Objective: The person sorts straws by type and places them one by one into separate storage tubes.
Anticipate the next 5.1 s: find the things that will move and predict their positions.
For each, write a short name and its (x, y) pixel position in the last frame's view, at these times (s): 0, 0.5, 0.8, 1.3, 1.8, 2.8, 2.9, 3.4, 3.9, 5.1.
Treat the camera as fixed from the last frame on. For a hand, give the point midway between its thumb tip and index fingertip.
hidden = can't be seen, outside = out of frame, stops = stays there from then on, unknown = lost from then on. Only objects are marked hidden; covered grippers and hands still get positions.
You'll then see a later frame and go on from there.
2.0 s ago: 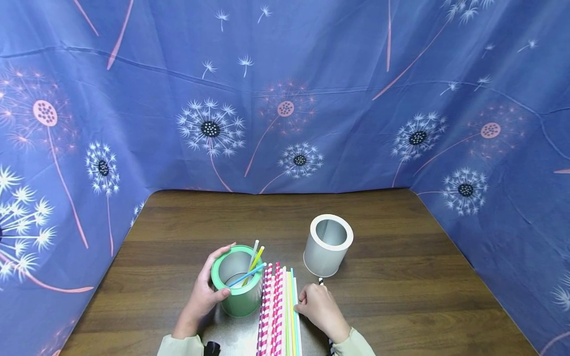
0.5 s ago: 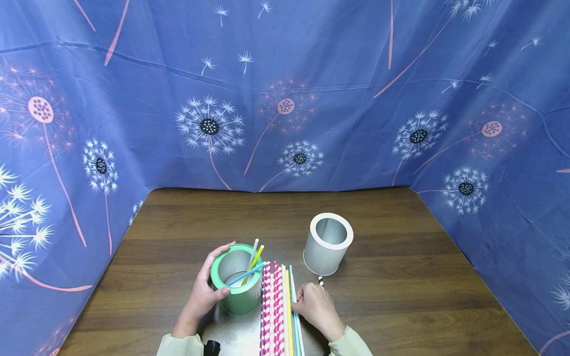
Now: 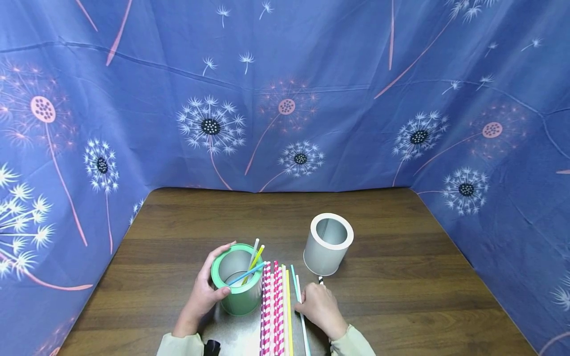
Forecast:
white plastic straw: (303, 318) (305, 309) (301, 299) (303, 284) (304, 275) (305, 247) (305, 245) (317, 244) (294, 257) (259, 267)
right hand: (308, 312) (308, 296) (303, 284) (309, 269) (307, 265) (307, 246) (307, 246) (318, 244) (295, 259) (261, 270)

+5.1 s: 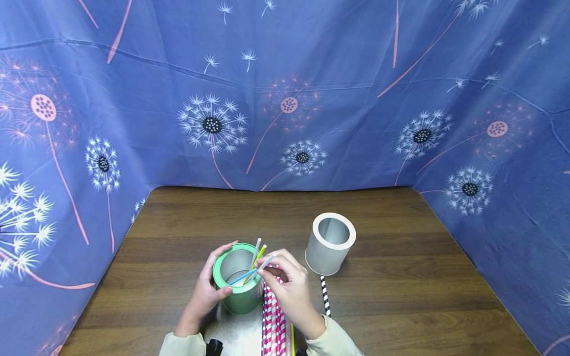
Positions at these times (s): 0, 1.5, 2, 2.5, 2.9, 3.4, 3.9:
right hand: (263, 270) (259, 261) (264, 264) (274, 265) (281, 266) (292, 267) (302, 268)

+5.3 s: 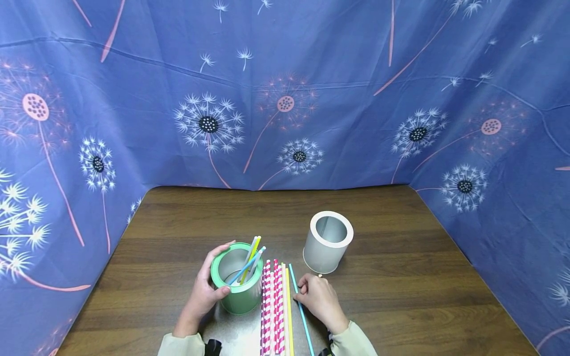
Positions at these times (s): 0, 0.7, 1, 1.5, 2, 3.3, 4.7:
blue plastic straw: (301, 309) (300, 307) (298, 304) (299, 292) (296, 282) (286, 251) (250, 266)
right hand: (302, 296) (305, 298) (301, 295) (298, 283) (298, 273) (288, 249) (257, 264)

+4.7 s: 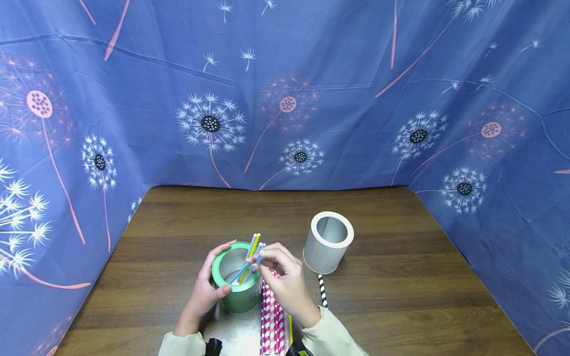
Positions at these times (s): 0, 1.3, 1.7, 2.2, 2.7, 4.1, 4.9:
blue plastic straw: (252, 265) (251, 271) (226, 277) stops
yellow plastic straw: (290, 328) (290, 328) (290, 328) (290, 328) (290, 328) (294, 313) (302, 313)
right hand: (258, 263) (265, 265) (281, 262) (293, 260) (295, 277) (289, 285) (302, 282)

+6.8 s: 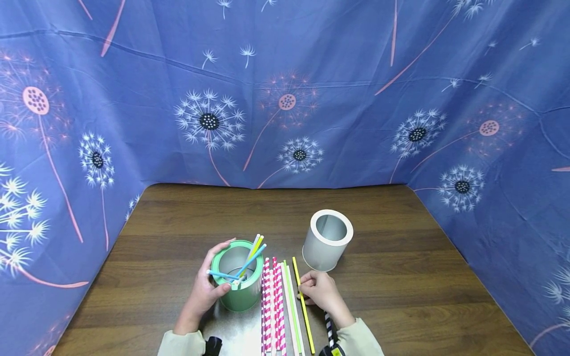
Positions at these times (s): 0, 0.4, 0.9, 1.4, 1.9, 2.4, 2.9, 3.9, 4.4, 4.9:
yellow plastic straw: (304, 305) (299, 296) (293, 282) (291, 262) (295, 240) (281, 248) (262, 257) (253, 265) stops
right hand: (304, 290) (301, 284) (298, 272) (296, 256) (298, 241) (286, 249) (268, 258) (262, 258) (270, 259) (282, 257)

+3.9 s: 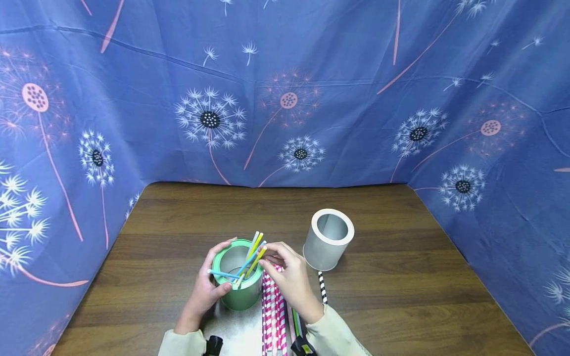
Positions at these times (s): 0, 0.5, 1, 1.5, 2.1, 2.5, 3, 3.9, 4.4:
right hand: (264, 258) (271, 258) (284, 256) (290, 260) (293, 272) (296, 276) (298, 281) (300, 291) (302, 291)

